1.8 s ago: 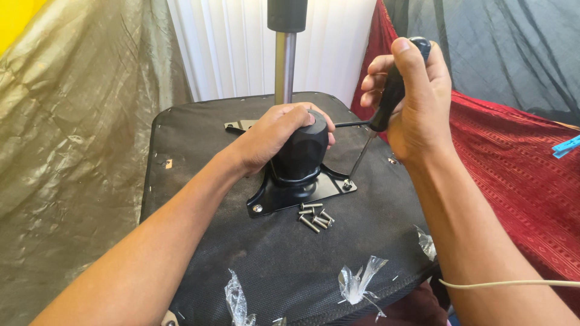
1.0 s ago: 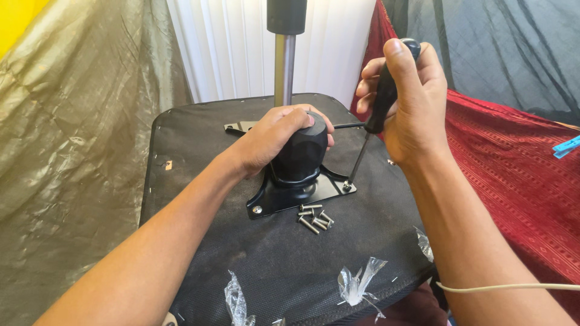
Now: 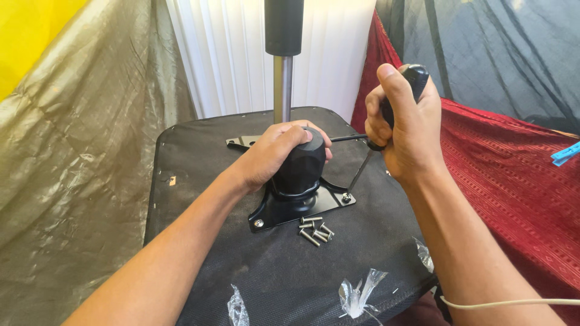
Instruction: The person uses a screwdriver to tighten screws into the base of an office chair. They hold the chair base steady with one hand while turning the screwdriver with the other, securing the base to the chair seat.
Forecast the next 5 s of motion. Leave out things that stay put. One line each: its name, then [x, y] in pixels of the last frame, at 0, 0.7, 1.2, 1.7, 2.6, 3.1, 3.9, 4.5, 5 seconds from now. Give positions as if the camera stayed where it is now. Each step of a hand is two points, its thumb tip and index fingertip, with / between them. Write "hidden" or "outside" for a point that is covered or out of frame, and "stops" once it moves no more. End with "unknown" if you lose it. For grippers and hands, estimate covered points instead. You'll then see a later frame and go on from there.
black-handled screwdriver: [382, 133] [375, 132] [381, 135] [368, 131] stops
right hand: [392, 65]/[395, 86] [399, 67]/[384, 82] [385, 73]/[389, 97] [404, 71]/[368, 82] [405, 66]/[359, 79] [375, 78]/[379, 83] [398, 74]/[364, 83] [379, 77]/[372, 85] [383, 79]/[380, 81]

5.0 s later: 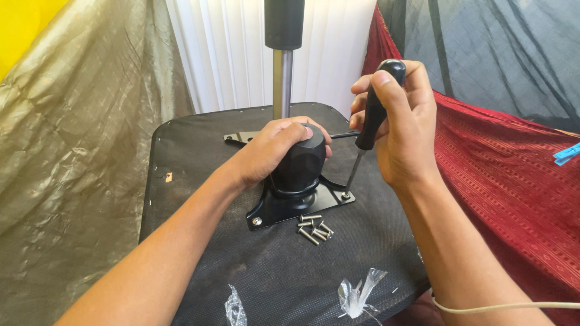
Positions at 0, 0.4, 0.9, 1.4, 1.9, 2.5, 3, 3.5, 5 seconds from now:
right hand: [385, 72]/[383, 74] [418, 61]/[368, 68] [392, 68]/[378, 79] [430, 59]/[367, 74] [397, 72]/[377, 87] [402, 65]/[363, 81] [388, 77]/[377, 80] [408, 73]/[358, 80] [379, 78]/[360, 83]

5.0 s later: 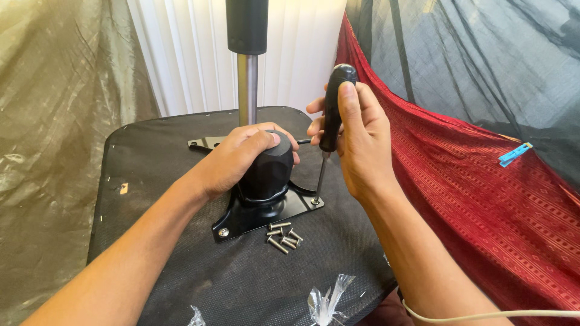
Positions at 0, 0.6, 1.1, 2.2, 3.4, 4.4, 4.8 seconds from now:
black-handled screwdriver: [331, 133] [328, 133] [324, 133] [338, 137] [354, 132] [348, 137] [336, 134]
right hand: [348, 88]/[331, 92] [349, 90]/[319, 91] [328, 89]/[319, 96] [346, 63]/[340, 100] [411, 61]/[365, 96] [396, 64]/[351, 100] [366, 61]/[337, 89]

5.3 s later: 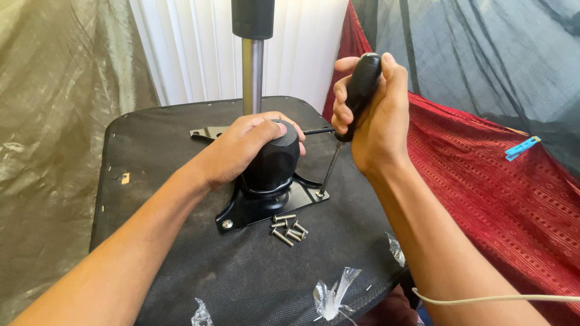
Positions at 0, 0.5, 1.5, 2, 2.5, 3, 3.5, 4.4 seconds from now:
right hand: [388, 47]/[345, 70] [339, 56]/[348, 74] [374, 48]/[340, 79] [397, 54]/[361, 77] [398, 48]/[372, 106] [396, 48]/[370, 97] [386, 43]/[360, 92] [380, 44]/[348, 82]

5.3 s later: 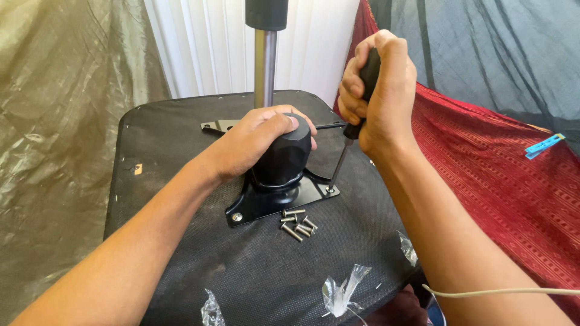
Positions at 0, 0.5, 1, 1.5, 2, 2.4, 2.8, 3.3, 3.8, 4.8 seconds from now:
black-handled screwdriver: [356, 119] [357, 119] [355, 118] [343, 117] [346, 117] [354, 116] stops
right hand: [384, 36]/[362, 64] [377, 25]/[369, 72] [373, 24]/[365, 71] [351, 24]/[343, 68] [353, 25]/[350, 71] [373, 24]/[364, 63] [366, 25]/[360, 67] [364, 23]/[352, 66] [380, 20]/[356, 63] [378, 26]/[359, 65]

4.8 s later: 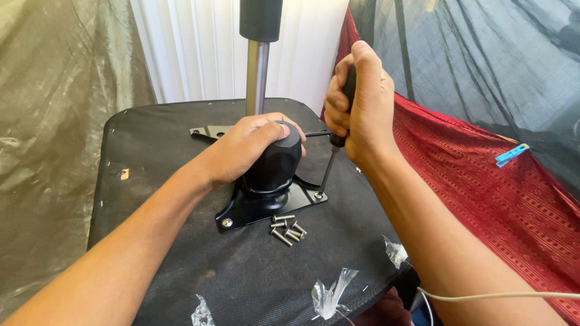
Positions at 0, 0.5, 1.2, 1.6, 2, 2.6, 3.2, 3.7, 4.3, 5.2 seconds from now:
right hand: [366, 45]/[348, 79] [361, 46]/[338, 78] [347, 48]/[345, 81] [353, 44]/[341, 79] [357, 48]/[344, 77] [362, 51]/[345, 79] [358, 55]/[343, 87] [366, 53]/[348, 82] [346, 48]/[339, 80] [370, 51]/[351, 76]

